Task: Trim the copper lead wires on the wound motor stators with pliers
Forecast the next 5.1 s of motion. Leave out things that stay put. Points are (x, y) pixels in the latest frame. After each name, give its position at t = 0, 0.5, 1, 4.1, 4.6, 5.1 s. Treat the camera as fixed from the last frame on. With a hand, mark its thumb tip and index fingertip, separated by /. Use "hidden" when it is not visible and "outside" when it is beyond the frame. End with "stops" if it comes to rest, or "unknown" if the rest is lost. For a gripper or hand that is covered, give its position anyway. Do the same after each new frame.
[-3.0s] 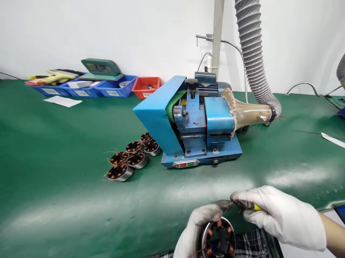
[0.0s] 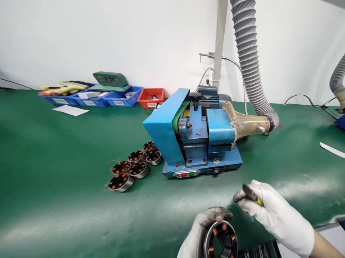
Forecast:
yellow-handled cutting pliers: (254, 197) (250, 215) (263, 191) (275, 193) (275, 193) (271, 191)
right hand: (240, 200)/(237, 204) (240, 221)/(229, 215) (253, 192)/(255, 203) (271, 145)/(271, 143) (245, 159)/(244, 151) (262, 196)/(262, 173)

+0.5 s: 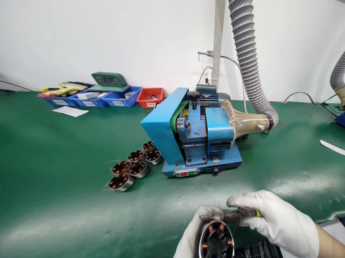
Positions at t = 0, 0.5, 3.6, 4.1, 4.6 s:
yellow-handled cutting pliers: (249, 213) (263, 190) (275, 192) (275, 192) (271, 189)
right hand: (239, 219)/(228, 213) (253, 191)/(254, 201) (271, 143)/(271, 141) (245, 158)/(244, 150) (262, 194)/(262, 172)

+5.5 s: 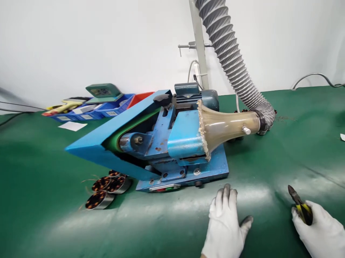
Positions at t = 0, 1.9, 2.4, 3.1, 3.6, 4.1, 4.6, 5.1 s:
yellow-handled cutting pliers: (301, 206) (283, 167) (282, 174) (280, 184) stops
copper-wound motor stator: (99, 201) (99, 201) (99, 201) (187, 232) (185, 234) (186, 234) (190, 236) (188, 236)
right hand: (297, 212)/(301, 208) (280, 168)/(286, 166) unknown

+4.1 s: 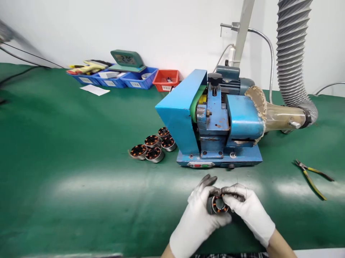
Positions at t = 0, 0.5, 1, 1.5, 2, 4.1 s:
left hand: (222, 211)/(217, 194) (227, 211)/(225, 194) (224, 213)/(225, 191) (229, 220)/(225, 192) (224, 211)/(230, 197) (224, 218)/(229, 194)
right hand: (222, 197)/(220, 195) (239, 200)/(233, 203) (237, 207)/(225, 195) (266, 193)/(255, 185) (234, 207)/(227, 209) (236, 199)/(235, 209)

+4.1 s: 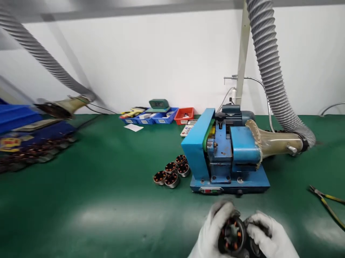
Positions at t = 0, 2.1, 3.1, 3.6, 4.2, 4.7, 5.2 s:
yellow-handled cutting pliers: (327, 202) hidden (278, 239) outside outside (322, 227) (320, 222)
copper-wound motor stator: (232, 235) hidden hidden (240, 240) (249, 243) (255, 226) (267, 234)
left hand: (236, 248)/(238, 218) (247, 234)/(254, 238) (237, 224)/(237, 215) (236, 252)/(228, 209) outside/(255, 229) (268, 240)/(263, 224) (267, 241)/(266, 218)

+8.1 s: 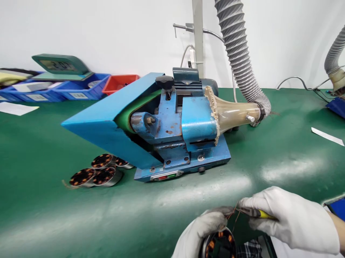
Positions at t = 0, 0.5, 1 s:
right hand: (253, 223)/(252, 230) (246, 231)/(248, 237) (234, 229)/(227, 213)

